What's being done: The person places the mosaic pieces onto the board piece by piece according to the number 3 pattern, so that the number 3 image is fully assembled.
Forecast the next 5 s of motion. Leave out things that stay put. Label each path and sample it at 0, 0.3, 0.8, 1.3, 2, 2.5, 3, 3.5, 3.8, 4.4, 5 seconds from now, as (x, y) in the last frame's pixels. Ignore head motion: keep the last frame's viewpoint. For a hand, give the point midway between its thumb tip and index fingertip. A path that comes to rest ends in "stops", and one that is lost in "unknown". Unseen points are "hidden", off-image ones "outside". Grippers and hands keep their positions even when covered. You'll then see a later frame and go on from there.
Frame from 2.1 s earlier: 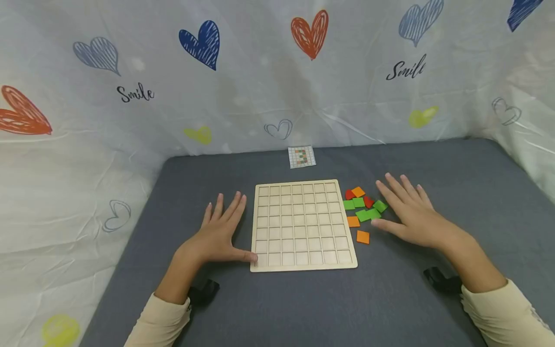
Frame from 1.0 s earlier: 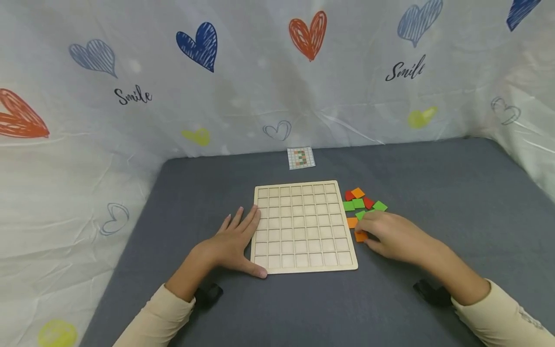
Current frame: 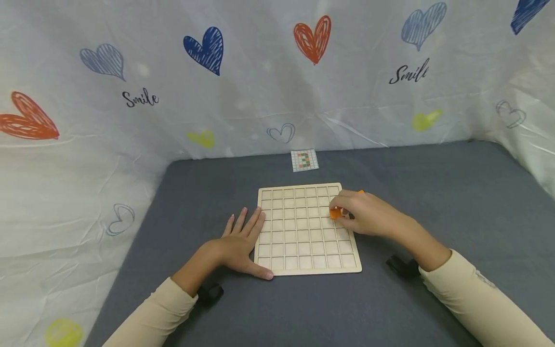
orange square tile: (336, 213) (324, 210) (306, 204) (292, 204) stops
right hand: (334, 217) (324, 213) (303, 207) (289, 204) (286, 205) (290, 200) (319, 198) (350, 208) (353, 212) (351, 211) (350, 208)

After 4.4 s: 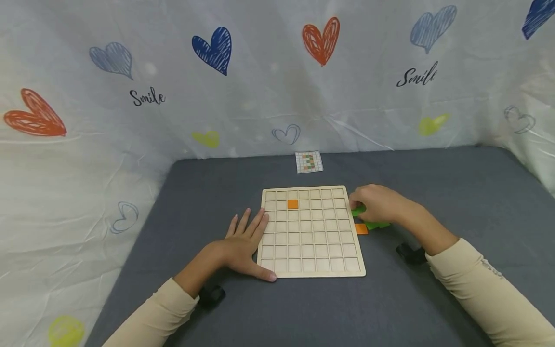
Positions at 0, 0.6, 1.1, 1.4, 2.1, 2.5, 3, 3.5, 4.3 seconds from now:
green square tile: (357, 211) (357, 208) (350, 204) (344, 199) (330, 196) (322, 196) (316, 199) (309, 202) (304, 204)
right hand: (356, 214) (355, 210) (349, 206) (341, 203) (330, 198) (322, 198) (314, 202) (308, 204) (301, 206)

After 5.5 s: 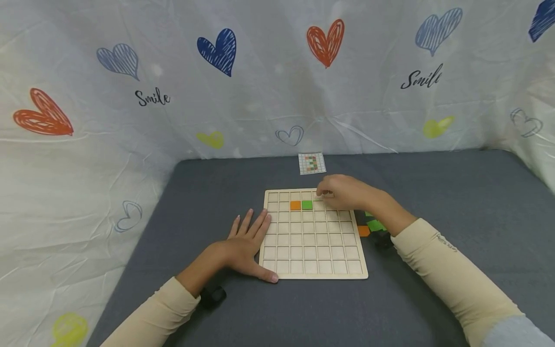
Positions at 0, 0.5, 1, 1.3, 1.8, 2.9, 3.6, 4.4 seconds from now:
red quarter-circle tile: hidden hidden (358, 201) (358, 200) (357, 200) (354, 200) (352, 198) (337, 201)
right hand: (318, 198) (342, 198) (354, 201) (355, 202) (355, 201) (349, 202) (346, 200) (330, 204)

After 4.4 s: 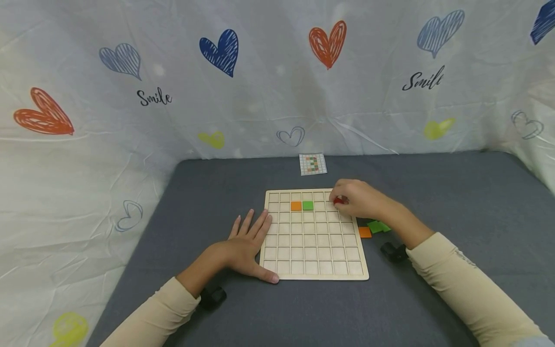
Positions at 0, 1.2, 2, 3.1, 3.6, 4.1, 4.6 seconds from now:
red quarter-circle tile: (338, 201) (321, 204) stops
right hand: (331, 205) (315, 210) (313, 210) (344, 200) (363, 208) (364, 215) (363, 214)

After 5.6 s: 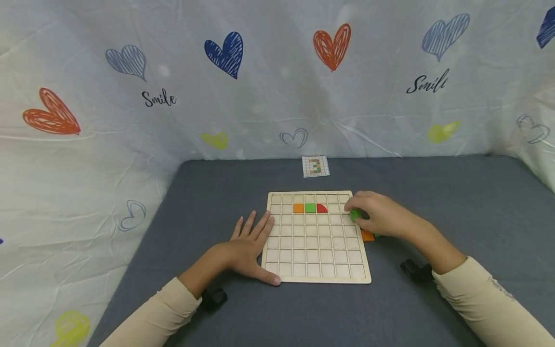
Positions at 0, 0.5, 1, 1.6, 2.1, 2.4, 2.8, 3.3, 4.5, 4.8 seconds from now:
green square tile: (356, 215) (346, 215) (335, 216) (327, 218) stops
right hand: (349, 217) (339, 217) (328, 218) (321, 220) (317, 221) (317, 223) (319, 224) (350, 221) (365, 238) (361, 236)

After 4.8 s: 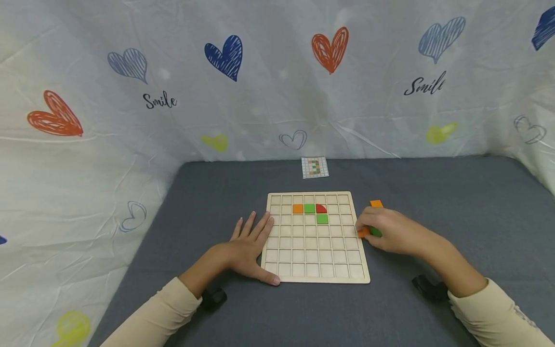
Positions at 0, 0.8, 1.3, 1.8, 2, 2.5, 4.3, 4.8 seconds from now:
orange square tile: (363, 232) (350, 232) (343, 232) (333, 231) (331, 232) (326, 232) stops
right hand: (360, 236) (346, 237) (339, 235) (330, 234) (328, 234) (324, 234) (327, 235) (358, 231)

